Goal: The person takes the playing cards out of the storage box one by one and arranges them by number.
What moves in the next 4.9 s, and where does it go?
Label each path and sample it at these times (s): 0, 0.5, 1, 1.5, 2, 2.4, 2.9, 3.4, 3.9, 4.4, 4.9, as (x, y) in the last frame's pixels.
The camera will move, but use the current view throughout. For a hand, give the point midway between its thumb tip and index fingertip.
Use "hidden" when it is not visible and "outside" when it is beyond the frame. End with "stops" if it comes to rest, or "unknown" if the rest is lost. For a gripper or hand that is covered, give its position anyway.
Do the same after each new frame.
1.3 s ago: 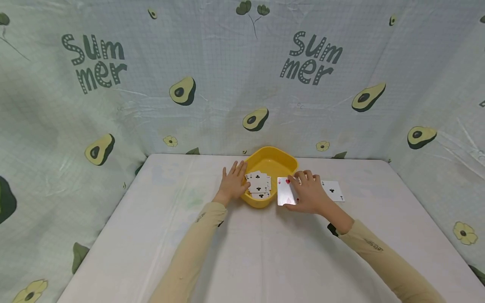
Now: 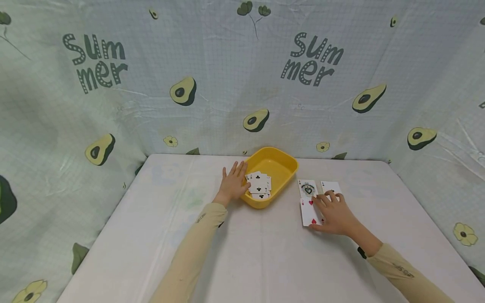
right hand: (307, 212) (309, 216) (309, 217) (310, 217) (305, 212) (298, 202) (290, 191) (282, 182) (271, 176) (261, 178) (255, 181)

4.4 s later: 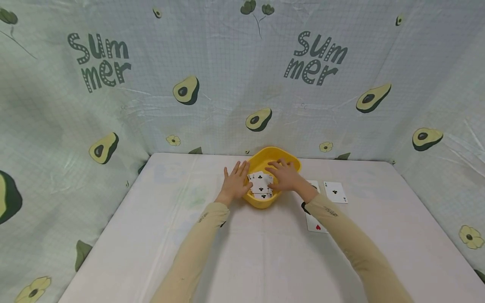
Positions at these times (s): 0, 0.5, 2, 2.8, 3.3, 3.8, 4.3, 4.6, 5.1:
two of clubs playing card: (261, 183) (261, 183) (262, 182) (265, 174) (273, 170) (287, 175) (298, 181) (304, 186) (317, 197)
right hand: (263, 177) (257, 180) (257, 183) (263, 172) (273, 171) (287, 176) (297, 182) (304, 187) (317, 197)

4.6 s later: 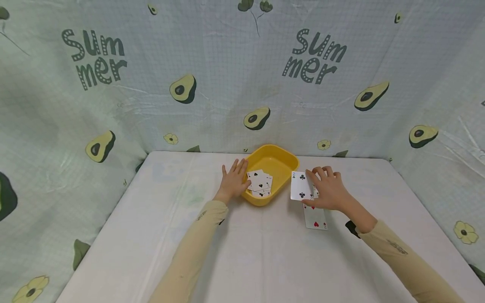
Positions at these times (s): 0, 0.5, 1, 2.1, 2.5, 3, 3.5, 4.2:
two of clubs playing card: (302, 186) (315, 197) (326, 205) (340, 215) (340, 216) stops
right hand: (302, 187) (314, 197) (326, 206) (341, 217) (340, 217) (341, 218) (341, 218) (325, 203)

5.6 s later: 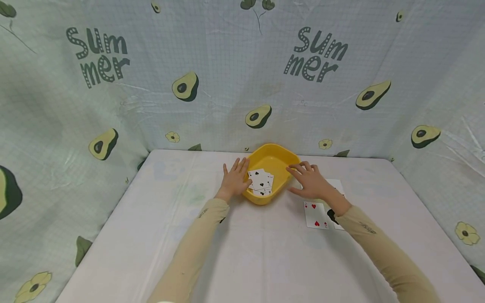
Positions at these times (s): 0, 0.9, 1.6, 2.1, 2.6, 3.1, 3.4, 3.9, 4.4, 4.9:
right hand: (284, 179) (267, 173) (260, 177) (255, 181) (256, 184) (257, 186) (257, 186) (257, 182) (258, 177) (262, 172)

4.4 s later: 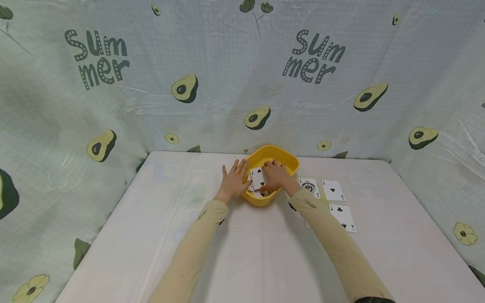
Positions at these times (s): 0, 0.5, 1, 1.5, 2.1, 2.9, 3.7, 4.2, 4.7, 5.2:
two of spades playing card: (260, 178) (264, 173) (273, 173) (288, 178) (305, 183) (339, 195) (366, 204) (370, 211) (373, 220) (372, 220)
right hand: (257, 178) (261, 173) (270, 174) (285, 179) (301, 184) (336, 196) (363, 206) (368, 213) (368, 221) (369, 221)

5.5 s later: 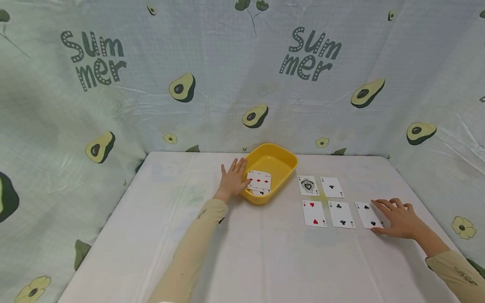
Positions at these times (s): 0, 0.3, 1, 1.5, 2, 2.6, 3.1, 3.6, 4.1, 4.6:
right hand: (368, 216) (364, 211) (328, 192) (301, 182) (278, 178) (262, 176) (257, 175) (257, 181) (256, 183) (256, 186)

